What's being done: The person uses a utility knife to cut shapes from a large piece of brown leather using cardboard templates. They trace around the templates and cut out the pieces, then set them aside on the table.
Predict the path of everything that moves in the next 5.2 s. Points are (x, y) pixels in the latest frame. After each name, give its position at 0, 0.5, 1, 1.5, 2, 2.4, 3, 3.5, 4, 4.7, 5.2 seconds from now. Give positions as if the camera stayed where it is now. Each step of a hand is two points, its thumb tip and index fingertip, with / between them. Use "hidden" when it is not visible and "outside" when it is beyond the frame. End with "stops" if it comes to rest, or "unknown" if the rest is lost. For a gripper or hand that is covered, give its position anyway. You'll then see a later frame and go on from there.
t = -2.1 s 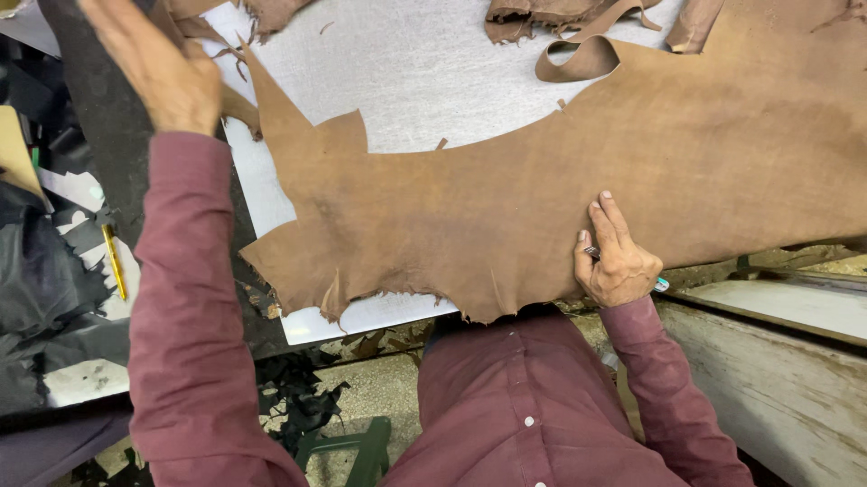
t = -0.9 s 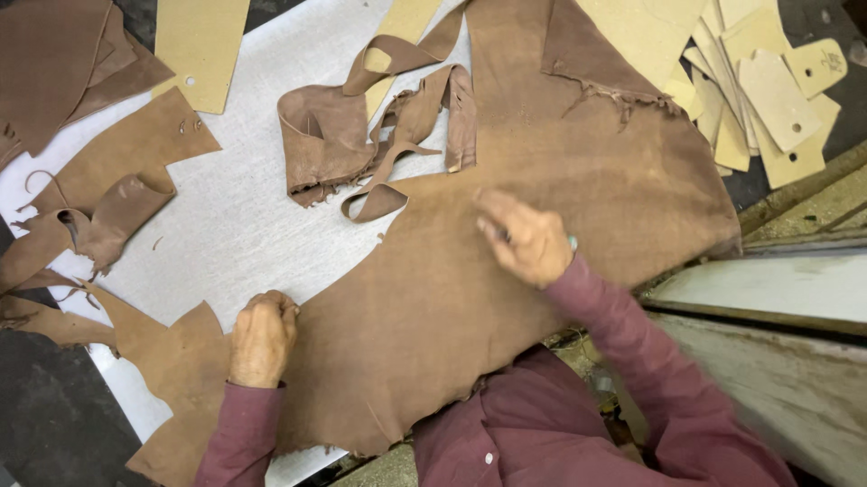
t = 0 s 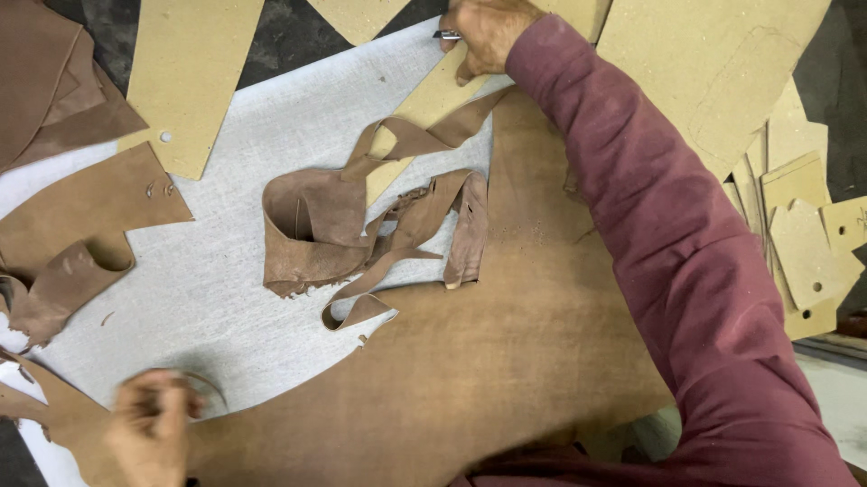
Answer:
long cardboard strip template: (436, 97) (439, 179) (442, 273) (403, 407) (346, 404) (362, 389) (356, 388) (344, 377) (340, 369) stops
large brown leather hide: (474, 358) (474, 358) (474, 358) (474, 358) (474, 358) (474, 358) (474, 358) (474, 358) (457, 340) (439, 320) (435, 333)
teal utility knife: (454, 35) (434, 158) (415, 272) (398, 377) (477, 442) (581, 385) (581, 362) (566, 330) (660, 464) (662, 432) (676, 443)
left hand: (169, 379)/(171, 376) (439, 392)/(381, 340) (223, 430)/(126, 432) (181, 484)/(140, 464) (173, 470)/(152, 445) (165, 459)/(149, 424) outside/(131, 461) outside/(126, 467) unknown

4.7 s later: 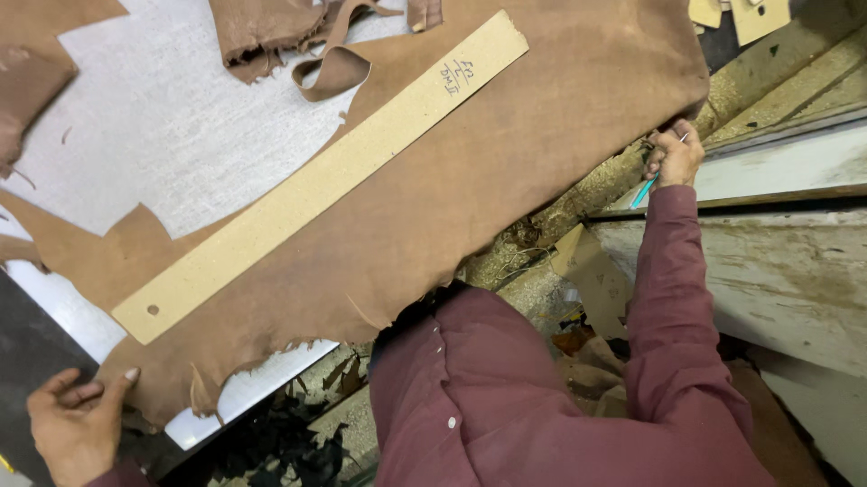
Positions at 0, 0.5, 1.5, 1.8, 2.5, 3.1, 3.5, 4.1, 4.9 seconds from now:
long cardboard strip template: (325, 180) (325, 180) (325, 180) (325, 180) (329, 238) (303, 252) (305, 251) (320, 242) (318, 245)
large brown leather hide: (420, 169) (424, 174) (442, 214) (433, 212) (450, 201) (424, 210) (423, 194) (446, 199) (442, 209)
teal utility knife: (650, 184) (664, 185) (748, 195) (729, 181) (560, 149) (545, 49) (492, 200) (581, 141) (684, 72)
left hand: (138, 359)/(87, 370) (124, 360)/(98, 385) (80, 413)/(70, 424) (176, 383)/(119, 392) (280, 282)/(217, 319) (287, 277)/(223, 313) (294, 274)/(237, 308) (294, 276)/(239, 304) (289, 282)/(235, 307)
right hand: (653, 118)/(670, 99) (671, 118)/(681, 132) (734, 166)/(752, 164) (699, 155)/(733, 153) (527, 150)/(499, 135) (503, 48)/(512, 46) (453, 273)/(401, 199) outside (668, 53)/(696, 32)

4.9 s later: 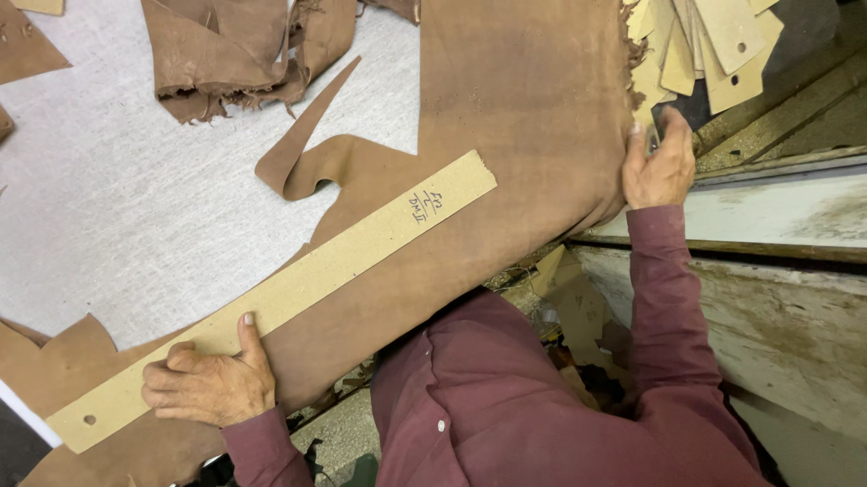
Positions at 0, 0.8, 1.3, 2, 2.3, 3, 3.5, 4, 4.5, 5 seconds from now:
long cardboard strip template: (278, 298) (278, 297) (313, 268) (292, 282) (278, 297) (286, 293) stops
large brown leather hide: (413, 250) (423, 246) (436, 240) stops
teal utility knife: (654, 138) (660, 118) (500, 196) (510, 196) (517, 203) (515, 205) (527, 203) (442, 246) (161, 381) (134, 365)
left hand: (250, 326)/(191, 355) (245, 326)/(188, 357) (265, 305)/(201, 319) (129, 412)/(98, 411) (123, 431)/(100, 429) (122, 432)/(95, 422) (118, 435)/(92, 429) (57, 463)/(41, 451) (214, 426)/(165, 393) (262, 439)/(213, 374)
right hand: (640, 118)/(667, 100) (650, 95)/(666, 98) (477, 188)/(477, 166) (482, 188)/(479, 169) (482, 189)/(484, 169) (487, 188)/(483, 169) (502, 194)/(499, 181) (446, 253)/(445, 240) (142, 388)/(118, 379) (110, 398)/(82, 387)

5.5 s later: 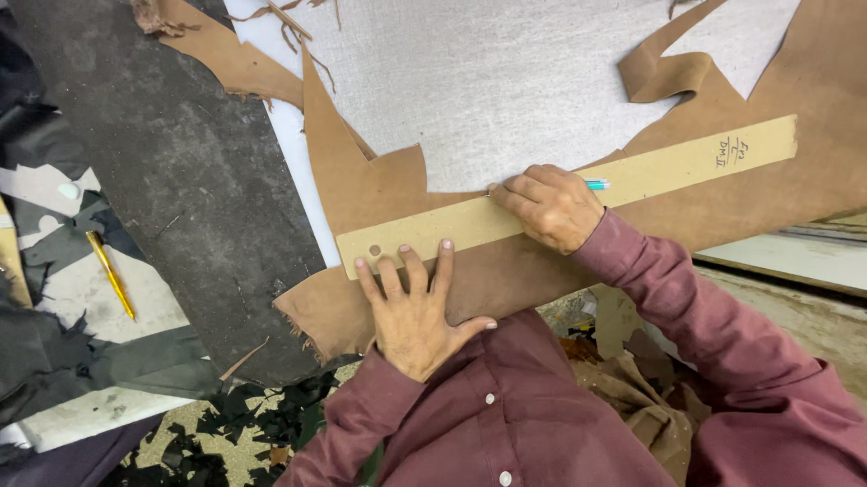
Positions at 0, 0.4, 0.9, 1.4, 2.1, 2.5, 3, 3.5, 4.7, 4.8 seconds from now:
teal utility knife: (558, 187) (552, 188) (657, 158) (806, 124) outside outside (643, 249) hidden (437, 334) (490, 336)
left hand: (494, 320)/(444, 243) (562, 311)/(518, 231) (670, 278)/(616, 208) (658, 281)/(636, 194) (653, 279)/(633, 195) (662, 271)/(649, 187) (411, 258)/(431, 226) (424, 211)/(466, 211) (379, 224)/(448, 208) (373, 225)/(449, 208)
right hand: (515, 213)/(494, 189) (514, 213)/(504, 185) (608, 181)/(606, 164) (754, 148)/(746, 127) (828, 122)/(818, 102) (860, 124)/outside (636, 258)/(647, 235) (352, 276)/(350, 250) (428, 335)/(435, 311) (476, 334)/(483, 315)

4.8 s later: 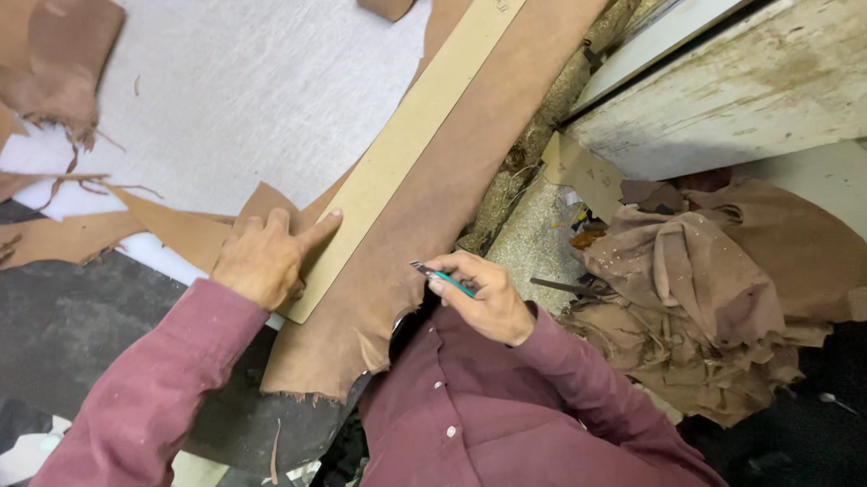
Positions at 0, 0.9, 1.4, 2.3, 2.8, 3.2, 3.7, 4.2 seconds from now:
teal utility knife: (446, 280) (486, 199) (356, 268) (423, 179) (418, 184) (520, 43) (515, 38) (483, 59)
left hand: (293, 275)/(337, 213) (292, 256)/(335, 215) (325, 281)/(353, 202) (311, 252)/(346, 212) (405, 135)/(422, 115) (376, 152)/(416, 120) (478, 39)/(490, 18) (445, 15)/outside
right hand: (434, 288)/(427, 269) (458, 223)/(450, 211) (347, 311)/(313, 305) (401, 220)/(377, 213) (407, 230)/(402, 218) (503, 81)/(494, 77) (495, 85)/(479, 79) (473, 100)/(463, 94)

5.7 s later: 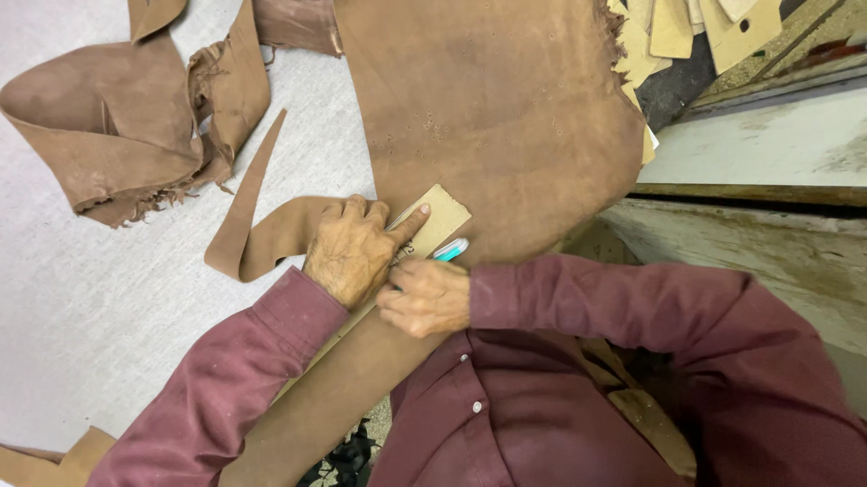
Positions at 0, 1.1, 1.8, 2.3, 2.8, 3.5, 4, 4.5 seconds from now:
long cardboard strip template: (305, 349) (305, 349) (277, 367) (293, 345) (311, 325) stops
teal utility knife: (431, 265) (540, 170) (557, 177) (565, 248) (563, 247) (562, 247) (563, 247) (559, 214)
left hand: (388, 241)/(423, 207) (399, 243)/(427, 207) (379, 306)/(352, 266) (382, 293)/(351, 253) (395, 279)/(366, 236) (401, 275)/(373, 231) stops
right hand: (401, 320)/(394, 305) (512, 219)/(495, 211) (505, 212)/(496, 189) (528, 244)/(525, 219) (522, 243)/(523, 221) (522, 240)/(524, 219) (523, 239)/(524, 219) (545, 226)/(552, 197)

